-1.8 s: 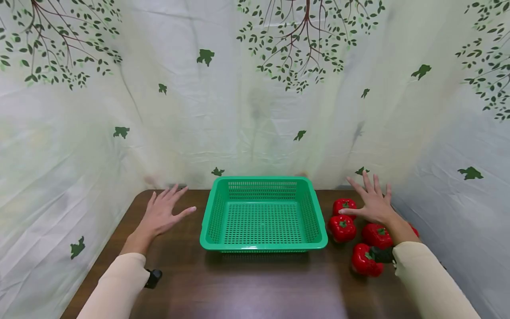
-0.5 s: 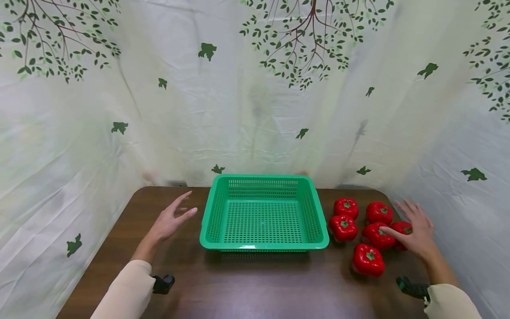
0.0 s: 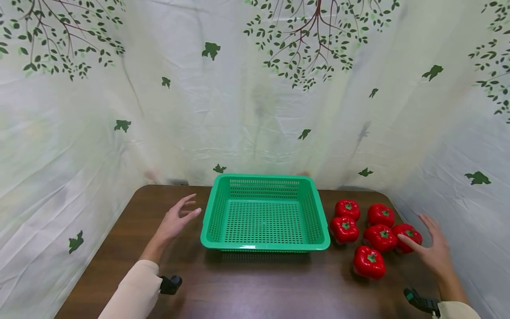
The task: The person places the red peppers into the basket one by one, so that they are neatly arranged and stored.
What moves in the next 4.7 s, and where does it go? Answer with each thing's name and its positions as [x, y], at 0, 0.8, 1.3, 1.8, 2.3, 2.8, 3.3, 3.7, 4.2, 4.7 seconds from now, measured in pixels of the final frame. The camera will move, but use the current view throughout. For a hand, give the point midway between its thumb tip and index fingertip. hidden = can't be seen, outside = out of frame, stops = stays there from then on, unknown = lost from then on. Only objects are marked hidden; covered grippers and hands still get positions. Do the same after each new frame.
red bell pepper: [406, 237] [406, 237] [406, 237] [406, 237] [406, 235] [408, 236] [414, 236] [417, 233] [418, 223] [404, 211]
left hand: [191, 202] [196, 209] [200, 210] [201, 212] stops

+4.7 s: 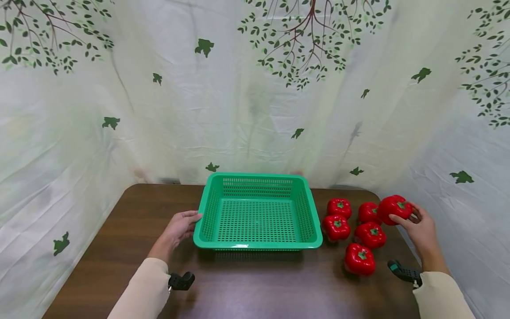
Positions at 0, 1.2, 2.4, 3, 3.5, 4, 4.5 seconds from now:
red bell pepper: [395, 210] [354, 195] [326, 192] [314, 190] [300, 190] [282, 191] [264, 188]
right hand: [393, 207] [350, 192] [323, 189] [312, 187] [297, 187] [278, 188] [260, 186]

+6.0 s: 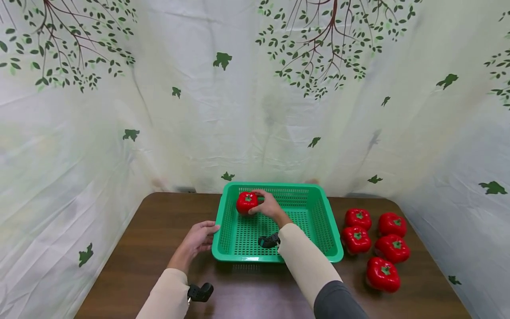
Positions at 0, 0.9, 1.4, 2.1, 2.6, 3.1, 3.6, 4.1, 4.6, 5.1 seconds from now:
right hand: [242, 201] [236, 203] [239, 201] [262, 201] [285, 207] [310, 215] [336, 224] [357, 238] [366, 251] [368, 259]

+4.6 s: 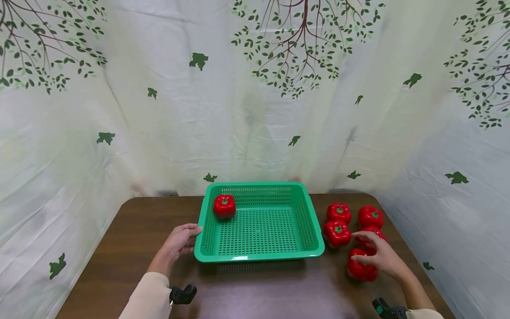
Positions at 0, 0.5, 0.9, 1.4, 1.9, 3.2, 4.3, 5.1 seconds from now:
red bell pepper: [362, 265] [362, 265] [363, 265] [359, 263] [358, 262] [353, 242] [333, 227] [316, 216]
right hand: [345, 244] [347, 252] [349, 259] [350, 263] [348, 261] [346, 239] [325, 222] [307, 212]

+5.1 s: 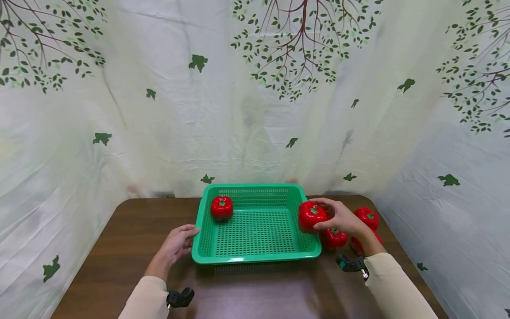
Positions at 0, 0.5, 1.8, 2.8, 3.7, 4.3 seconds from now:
red bell pepper: [313, 217] [303, 215] [276, 211] [257, 207] [246, 205] [243, 206]
right hand: [304, 213] [295, 211] [268, 209] [249, 205] [238, 204] [236, 204]

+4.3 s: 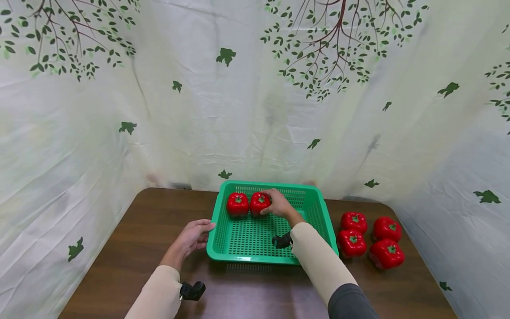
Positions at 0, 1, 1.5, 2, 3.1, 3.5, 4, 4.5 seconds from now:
right hand: [253, 202] [257, 202] [268, 203] [282, 207] [319, 209] [333, 217] [341, 229] [341, 236]

